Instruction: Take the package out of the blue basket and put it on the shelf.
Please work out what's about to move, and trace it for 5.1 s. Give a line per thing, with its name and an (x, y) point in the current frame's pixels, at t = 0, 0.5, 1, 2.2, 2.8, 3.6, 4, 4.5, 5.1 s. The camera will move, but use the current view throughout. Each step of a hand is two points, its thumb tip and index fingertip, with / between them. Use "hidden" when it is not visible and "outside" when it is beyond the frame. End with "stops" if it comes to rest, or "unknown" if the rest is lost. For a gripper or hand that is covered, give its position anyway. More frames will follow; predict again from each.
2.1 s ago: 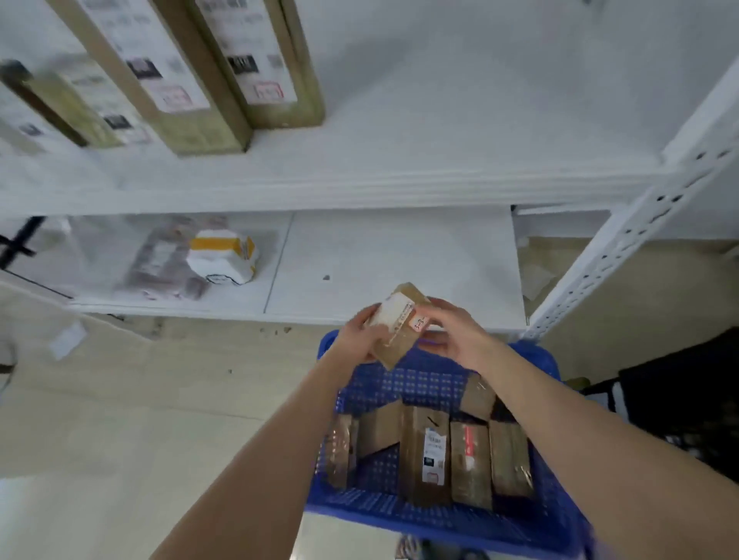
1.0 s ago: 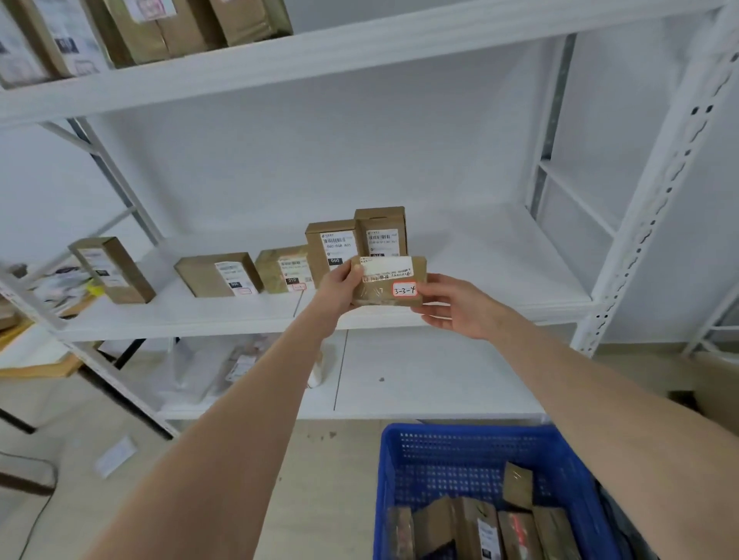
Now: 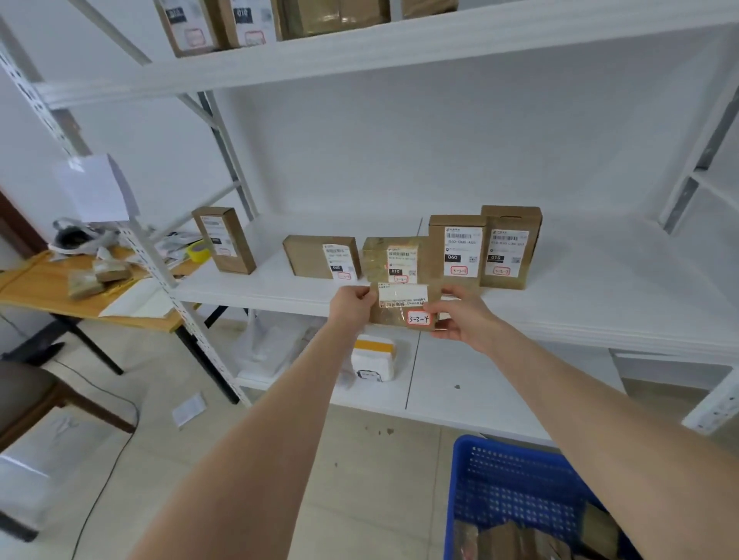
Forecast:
small cardboard box with white label: (405, 306) (325, 296) (339, 290) (388, 282) (393, 275) (392, 273) (386, 272) (387, 278) (386, 286)
left hand: (371, 291)/(377, 301) (302, 286)/(298, 297) (314, 285)/(323, 288) (363, 277)/(366, 265) (369, 271)/(375, 266) (377, 263)/(378, 263) (373, 268)/(372, 262) (369, 277)/(368, 273) (363, 280)/(370, 280)
right hand: (421, 309)/(427, 291) (335, 303)/(347, 287) (352, 296)/(361, 281) (402, 291)/(408, 272) (414, 275)/(421, 272) (416, 275)/(415, 270) (407, 277)/(411, 276) (403, 277)/(409, 278) (408, 288)/(412, 284)

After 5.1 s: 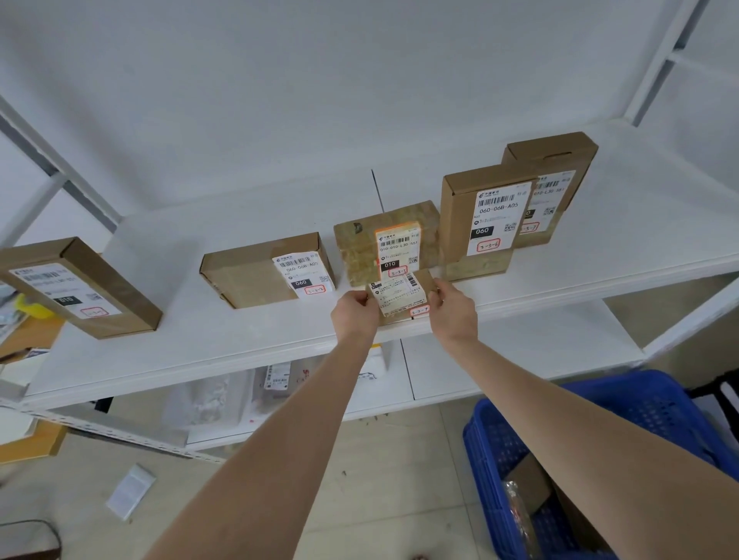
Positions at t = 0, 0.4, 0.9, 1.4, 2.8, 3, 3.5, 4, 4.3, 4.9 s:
small cardboard box with white label: (402, 297) (400, 292) (394, 275) (394, 267) (394, 274) stops
tall cardboard box with torn slit: (580, 522) (580, 522) (580, 522) (580, 522) (580, 522) (580, 522) (580, 522) (586, 504) (582, 506) (574, 466)
left hand: (366, 298)/(371, 293) (363, 306)/(377, 287) (362, 293)/(372, 273) (362, 283)/(374, 265) (600, 307)/(595, 302) (680, 341)/(669, 329) (635, 419)/(615, 410) (581, 468)/(544, 459) (582, 472)/(552, 474) (570, 436)/(543, 434)
right hand: (436, 291)/(432, 280) (435, 287)/(426, 297) (427, 270)/(420, 282) (425, 261)/(416, 275) (650, 316)/(646, 299) (724, 339)/(716, 317) (649, 409)/(645, 398) (585, 463)/(573, 454) (585, 462)/(572, 458) (588, 440)/(587, 432)

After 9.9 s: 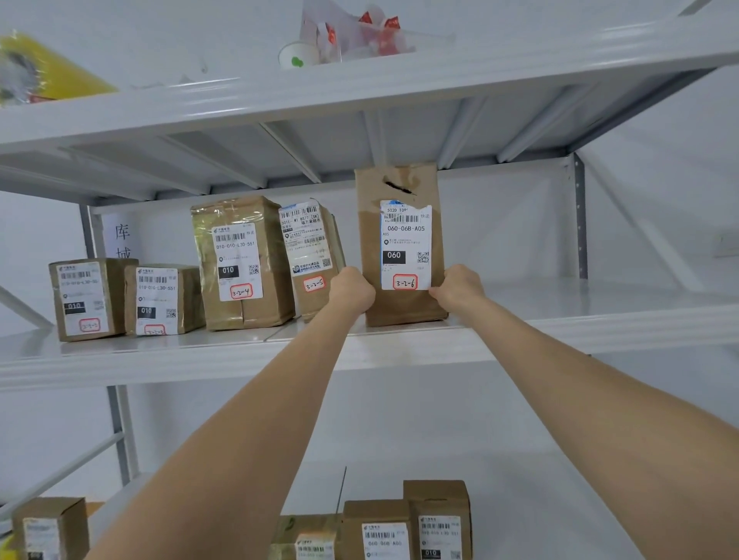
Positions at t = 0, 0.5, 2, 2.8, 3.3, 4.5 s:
left hand: (358, 292)/(361, 293) (361, 288)/(366, 288) (353, 282)/(358, 283) (474, 487)/(471, 461) outside outside
right hand: (431, 287)/(438, 288) (437, 282)/(438, 285) (424, 293)/(448, 275) (525, 498)/(530, 453) outside outside

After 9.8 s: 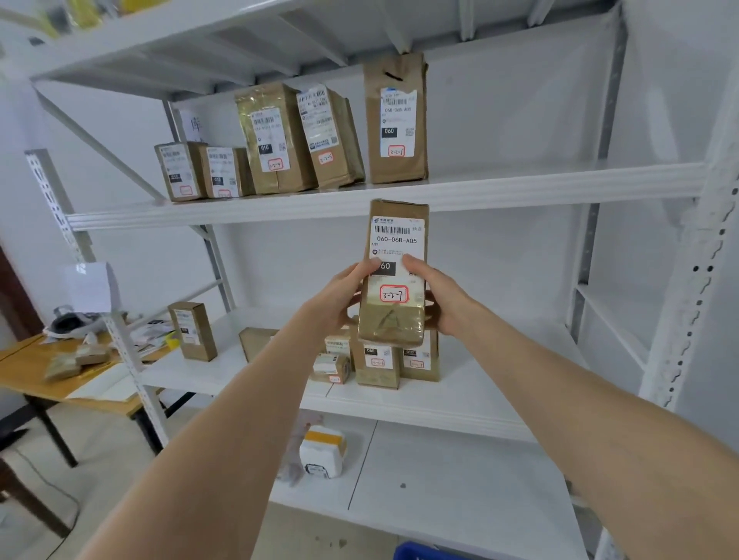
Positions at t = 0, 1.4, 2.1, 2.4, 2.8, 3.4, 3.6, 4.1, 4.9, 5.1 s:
taped cardboard box with red strip: (394, 272) (332, 193) (465, 76) (480, 84) (470, 115) (467, 120) (464, 121) (461, 124) stops
left hand: (380, 260)/(385, 271) (312, 200)/(325, 197) (456, 96)/(436, 88) (466, 97)/(456, 86) (456, 133)/(453, 123) (449, 143)/(448, 148) (447, 143)/(445, 147) (444, 147)/(444, 149) (428, 153)/(429, 150) (429, 148)/(429, 150)
right hand: (397, 259)/(396, 274) (337, 175)/(349, 191) (483, 76)/(479, 92) (493, 92)/(491, 87) (481, 122)/(482, 115) (476, 130)/(475, 127) (476, 131)/(474, 127) (472, 132)/(471, 130) (466, 137)/(476, 138) (465, 145)/(491, 130)

